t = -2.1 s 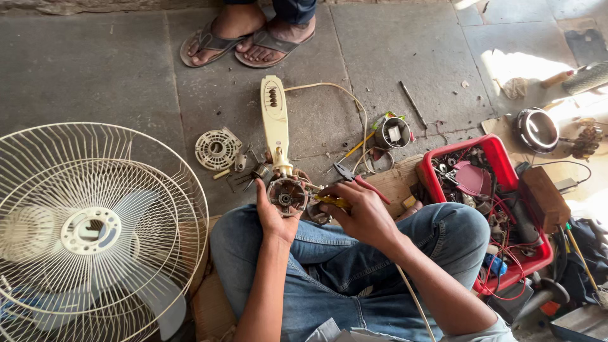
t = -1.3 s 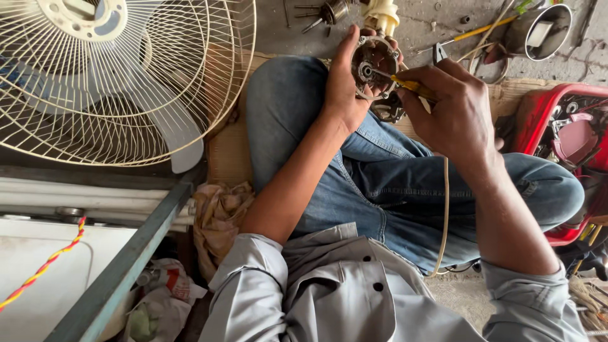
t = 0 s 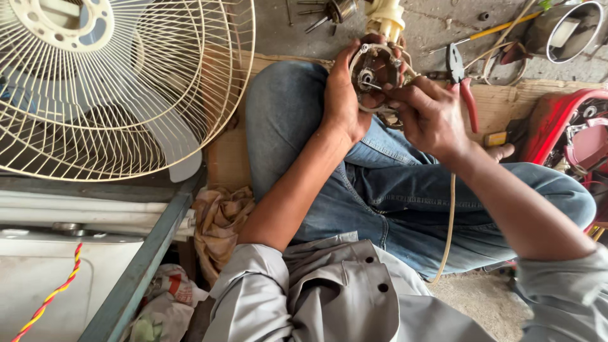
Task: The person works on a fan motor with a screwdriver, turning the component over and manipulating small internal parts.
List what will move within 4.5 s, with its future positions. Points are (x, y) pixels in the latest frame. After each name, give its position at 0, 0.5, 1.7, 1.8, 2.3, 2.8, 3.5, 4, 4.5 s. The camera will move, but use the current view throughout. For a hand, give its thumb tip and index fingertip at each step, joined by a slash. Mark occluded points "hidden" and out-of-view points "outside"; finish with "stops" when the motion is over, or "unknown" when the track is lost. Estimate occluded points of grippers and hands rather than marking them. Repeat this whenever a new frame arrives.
left hand: (351, 43)/(381, 43) (354, 44)/(383, 43) (345, 47)/(372, 43) (344, 47)/(370, 43) (352, 50)/(381, 48) (351, 51)/(377, 48) (347, 50)/(377, 47) (342, 48)/(374, 43) (343, 54)/(377, 47)
right hand: (398, 100)/(387, 89) (391, 97)/(389, 87) (389, 87)/(394, 85) (391, 86)/(394, 83) (394, 96)/(402, 89) (393, 98)/(390, 86) (407, 97)/(391, 92) (396, 101)/(401, 91) (390, 103)/(392, 90)

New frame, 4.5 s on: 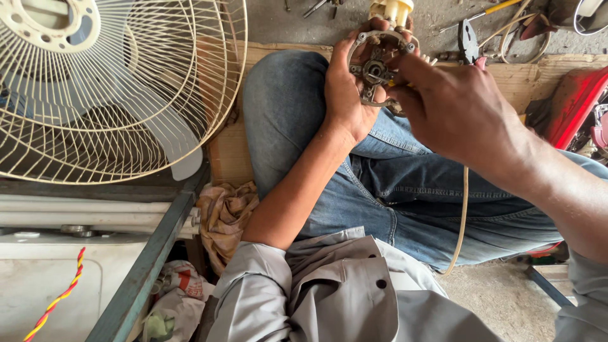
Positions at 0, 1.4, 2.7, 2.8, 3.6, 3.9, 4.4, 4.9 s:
metal fan motor housing on cream stand: (382, 66) (380, 69) (378, 73) (378, 72) (386, 80) (377, 75) (381, 79) (383, 81)
yellow-handled screwdriver: (390, 82) (392, 84) (389, 86) (389, 87) (400, 96) (388, 97) (408, 106) (395, 99)
left hand: (349, 36)/(386, 27) (348, 38)/(381, 34) (350, 38)/(383, 36) (350, 38)/(382, 36) (356, 46)/(388, 39) (352, 48)/(380, 45) (374, 61)/(382, 44) (355, 49)/(385, 45)
right hand: (399, 91)/(401, 76) (402, 95)/(410, 92) (398, 92)/(404, 92) (398, 87)/(407, 96) (402, 110)/(408, 103) (383, 116)/(395, 109) (405, 111)/(412, 101) (400, 115)/(404, 101)

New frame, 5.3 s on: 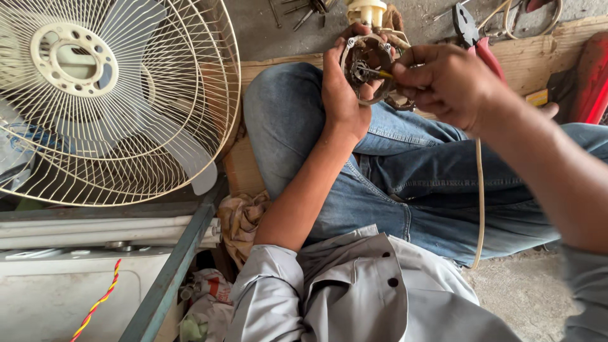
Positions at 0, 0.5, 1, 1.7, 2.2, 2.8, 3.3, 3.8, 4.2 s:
metal fan motor housing on cream stand: (368, 68) (374, 69) (371, 71) (365, 75) (368, 74) (363, 71) (359, 81) (366, 73) (362, 71)
yellow-handled screwdriver: (384, 74) (394, 84) (394, 93) (385, 70) (381, 86) (376, 88) (391, 82) (409, 75) (373, 69)
left hand: (337, 42)/(365, 31) (345, 46)/(370, 36) (341, 45)/(367, 35) (337, 48)/(363, 37) (338, 46)/(365, 39) (343, 54)/(359, 37) (337, 51)/(360, 45) (334, 48)/(362, 35) (337, 44)/(366, 39)
right hand: (401, 70)/(398, 75) (399, 90)/(400, 76) (389, 99)/(396, 89) (395, 64)/(398, 63) (388, 98)/(390, 85) (389, 81)/(390, 88) (377, 61)/(394, 53) (412, 86)/(413, 61) (372, 82)/(372, 62)

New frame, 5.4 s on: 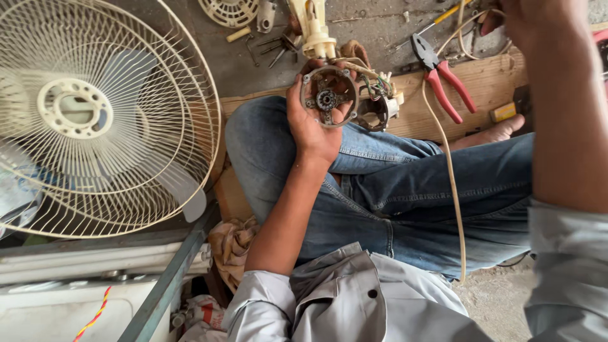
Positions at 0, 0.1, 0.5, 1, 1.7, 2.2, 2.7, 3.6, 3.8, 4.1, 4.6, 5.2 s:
yellow-handled screwdriver: (482, 21) (499, 13) (360, 104) (349, 100) (359, 117) (346, 63) (339, 67) (341, 104) (351, 114) (333, 100) (335, 91) (351, 103)

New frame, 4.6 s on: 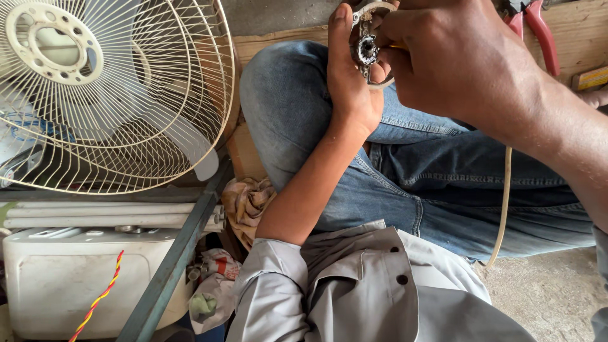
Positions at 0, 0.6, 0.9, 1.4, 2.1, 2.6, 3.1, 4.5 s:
yellow-handled screwdriver: (396, 46) (413, 64) (418, 61) (425, 56) (438, 49) (409, 15) (384, 48) (409, 52)
left hand: (341, 13)/(377, 18) (335, 13)/(383, 12) (333, 13)/(381, 13) (340, 12)/(374, 10) (340, 13)/(374, 7) (344, 13)/(373, 9) (347, 10)/(373, 8) (334, 12)/(382, 6)
right hand: (391, 50)/(381, 42) (407, 72)/(399, 53) (409, 69)/(404, 53) (384, 64)/(383, 48) (414, 62)/(418, 42) (390, 35)/(389, 22) (396, 48)/(401, 33) (422, 62)/(412, 47)

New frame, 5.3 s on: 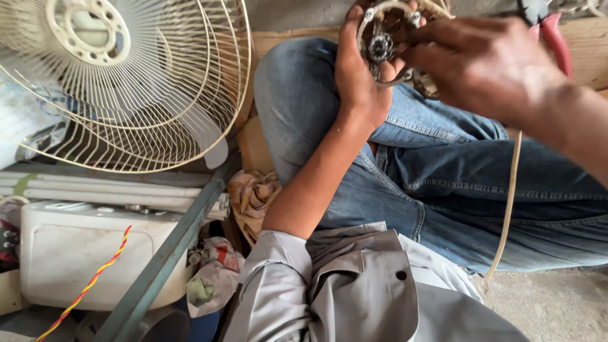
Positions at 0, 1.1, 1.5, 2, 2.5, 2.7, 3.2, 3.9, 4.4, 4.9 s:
metal fan motor housing on cream stand: (387, 43) (396, 153) (378, 55) (376, 45) (378, 49) (379, 50) (373, 51) (372, 43) (373, 47) (378, 45)
yellow-handled screwdriver: (403, 48) (410, 66) (413, 72) (402, 52) (392, 35) (400, 30) (410, 45) (373, 69) (363, 72) (409, 50)
left hand: (363, 29)/(373, 12) (378, 138)/(391, 133) (346, 29)/(372, 22) (341, 20)/(365, 10) (344, 25)/(367, 16) (343, 27)/(366, 18) (340, 28)/(364, 19) (353, 35)/(361, 19) (337, 26)/(360, 18) (338, 25)/(361, 4)
right hand: (426, 59)/(404, 53) (420, 174)/(401, 159) (406, 81)/(410, 65) unknown

